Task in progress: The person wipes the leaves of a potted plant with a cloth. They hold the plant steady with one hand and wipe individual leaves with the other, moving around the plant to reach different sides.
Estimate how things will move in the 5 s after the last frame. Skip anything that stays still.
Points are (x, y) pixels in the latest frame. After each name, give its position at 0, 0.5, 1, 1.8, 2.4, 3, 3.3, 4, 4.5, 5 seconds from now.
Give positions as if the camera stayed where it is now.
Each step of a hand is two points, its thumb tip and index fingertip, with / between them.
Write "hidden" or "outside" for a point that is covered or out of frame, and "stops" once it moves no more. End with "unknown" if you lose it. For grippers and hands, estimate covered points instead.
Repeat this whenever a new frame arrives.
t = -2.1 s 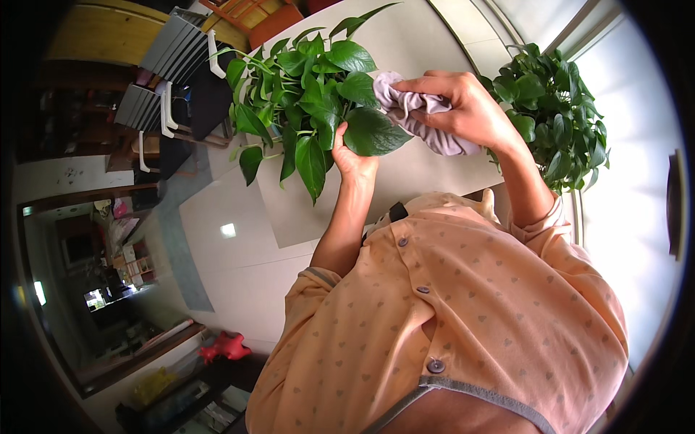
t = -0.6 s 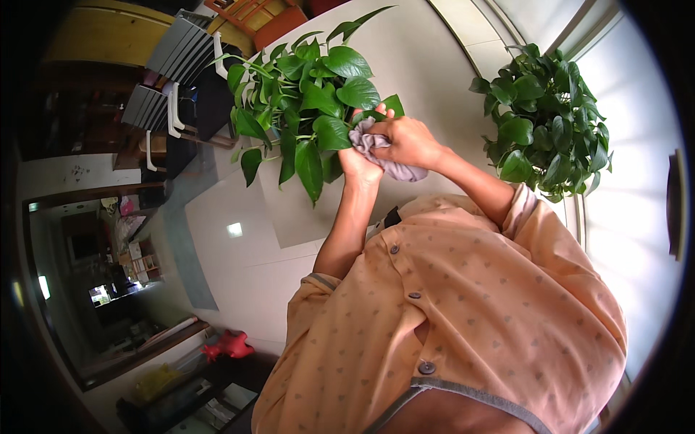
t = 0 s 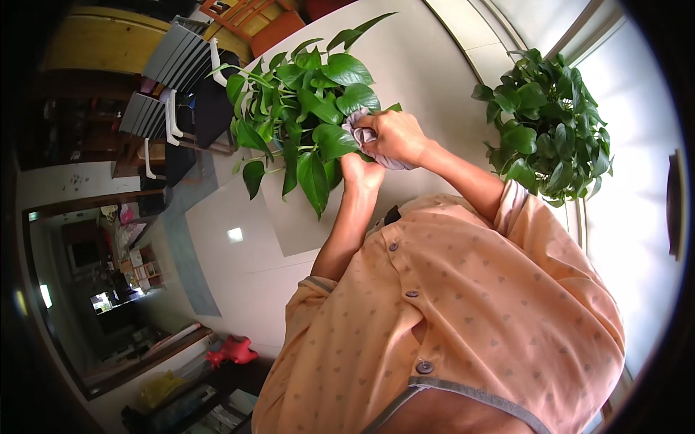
pale lilac cloth: (371, 141) (434, 148) (439, 105) (416, 141) (424, 133) (366, 112) (384, 113) (364, 108) (393, 90) (430, 114)
left hand: (341, 125)/(359, 110) (340, 129)/(363, 118) (370, 148)/(371, 138) (353, 113)/(353, 109) (337, 93)/(352, 87) (330, 102)/(344, 86) (340, 101)/(356, 91) (334, 103)/(348, 90) (333, 101)/(348, 93) (391, 152)/(399, 142)
right hand: (368, 144)/(359, 130) (427, 138)/(423, 123) (432, 94)/(430, 77) (404, 130)/(397, 117) (415, 125)/(405, 112) (353, 107)/(347, 95) (376, 107)/(370, 95) (355, 99)/(351, 90) (383, 78)/(390, 68) (422, 96)/(425, 89)

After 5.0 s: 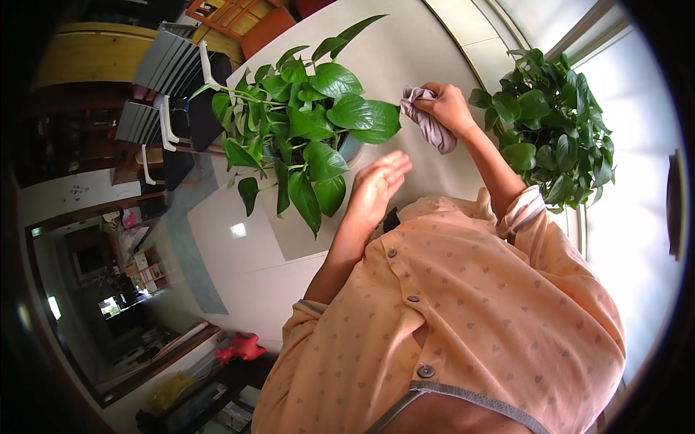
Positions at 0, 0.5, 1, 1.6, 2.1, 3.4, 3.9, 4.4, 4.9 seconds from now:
pale lilac cloth: (428, 120) (434, 137) (432, 132) (407, 142) (429, 134) (411, 93) (365, 82) (357, 81) (380, 99)
left hand: (386, 163)/(395, 151) (365, 124)/(374, 115) (357, 105)/(372, 97) (362, 104)/(376, 101) (364, 109)/(376, 102) (349, 116)/(347, 102) (318, 80)/(324, 81) (315, 67)/(331, 70) (336, 74)/(345, 73)
right hand: (419, 101)/(421, 93) (421, 121)/(420, 112) (420, 116)/(416, 109) (391, 120)/(398, 111) (426, 119)/(431, 111) (400, 83)/(393, 67) (351, 70)/(347, 54) (339, 73)/(330, 58) (372, 95)/(359, 79)

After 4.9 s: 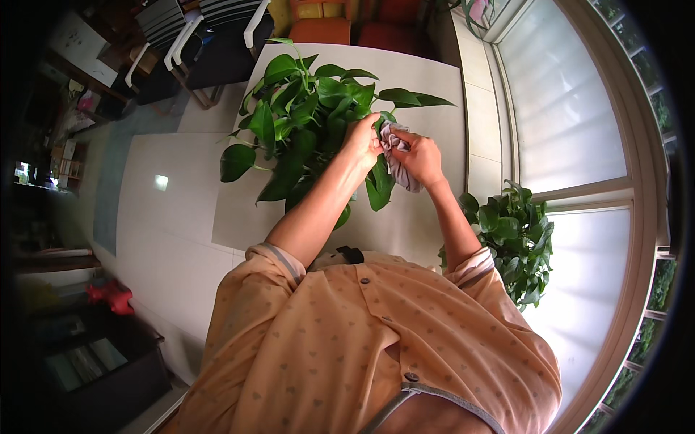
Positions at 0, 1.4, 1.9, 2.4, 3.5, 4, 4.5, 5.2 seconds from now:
pale lilac cloth: (397, 157) (415, 188) (426, 186) (332, 152) (298, 117) (401, 180) (407, 221) (397, 190)
left hand: (375, 114)/(381, 118) (382, 124)/(380, 124) (256, 88)/(268, 84) (268, 58)/(275, 56) (291, 66)/(300, 65) (239, 74)/(248, 67) (322, 141)/(322, 119) (306, 159)/(302, 138)
right hand: (394, 151)/(392, 131) (410, 176)/(408, 157) (422, 171)/(422, 149) (325, 136)/(325, 111) (285, 108)/(287, 91) (398, 170)/(405, 143) (406, 212)/(409, 191) (394, 186)/(392, 159)

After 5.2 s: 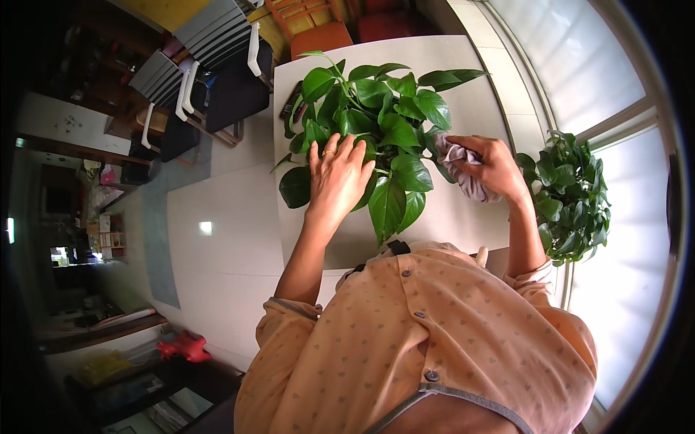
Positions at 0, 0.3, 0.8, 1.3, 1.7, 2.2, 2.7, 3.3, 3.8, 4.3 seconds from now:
pale lilac cloth: (465, 168) (464, 163) (393, 169) (406, 190) (405, 195) (408, 194) (416, 191) (395, 121) (379, 123) (386, 124)
left hand: (369, 163)/(358, 143) (367, 165)/(355, 145) (340, 158)/(343, 142) (362, 111)/(366, 107) (341, 120)/(337, 119) (356, 115)/(353, 116) (359, 115)/(356, 107) (358, 113)/(364, 110) (349, 105)/(362, 105) (362, 106)/(362, 100)
right hand: (461, 165)/(451, 140) (456, 162)/(447, 131) (374, 160)/(359, 130) (390, 185)/(372, 161) (391, 189)/(374, 163) (395, 188)/(377, 161) (410, 187)/(381, 154) (373, 112)/(364, 100) (387, 131)/(368, 127) (398, 134)/(378, 130)

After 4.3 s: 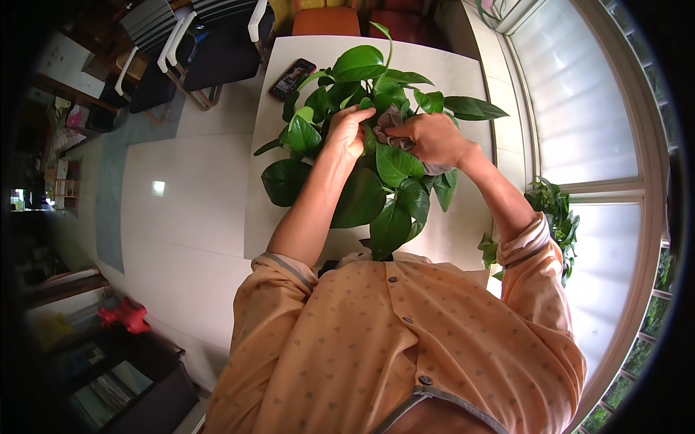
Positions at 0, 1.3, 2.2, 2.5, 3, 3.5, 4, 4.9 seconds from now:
pale lilac cloth: (397, 135) (473, 172) (449, 220) stops
left hand: (372, 107)/(373, 101) (349, 120)/(345, 108) (363, 83)/(365, 77) (362, 83)/(365, 80) (354, 101)/(355, 99) (356, 108)/(355, 110) (351, 101)/(349, 94) (350, 118)/(351, 117)
right hand: (406, 148)/(385, 137) (471, 170)/(464, 143) (397, 147)/(396, 145) (403, 144)/(404, 146) (388, 136)/(388, 139) (386, 141)/(386, 145) (382, 129)/(377, 129) (392, 174)/(391, 176)

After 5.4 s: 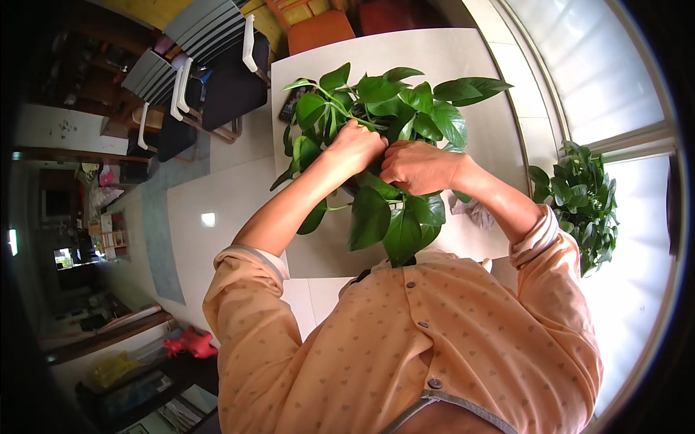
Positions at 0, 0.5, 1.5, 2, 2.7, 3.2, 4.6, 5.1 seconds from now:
pale lilac cloth: (476, 212) (476, 212) (476, 212) (476, 212) (476, 212) (476, 212) (468, 198) (467, 195)
left hand: (372, 150)/(373, 150) (376, 145)/(370, 128) (361, 118)/(382, 118) (366, 108)/(378, 101) (349, 177)/(353, 164) (356, 162)/(350, 158) (363, 201)/(363, 195) (365, 218)/(365, 212)
right hand: (397, 181)/(399, 182) (395, 180)/(397, 181) (385, 171)/(381, 171) (384, 142)/(371, 131) (419, 174)/(411, 151) (443, 173)/(430, 161) (472, 204)/(470, 190) (471, 210)/(468, 197)

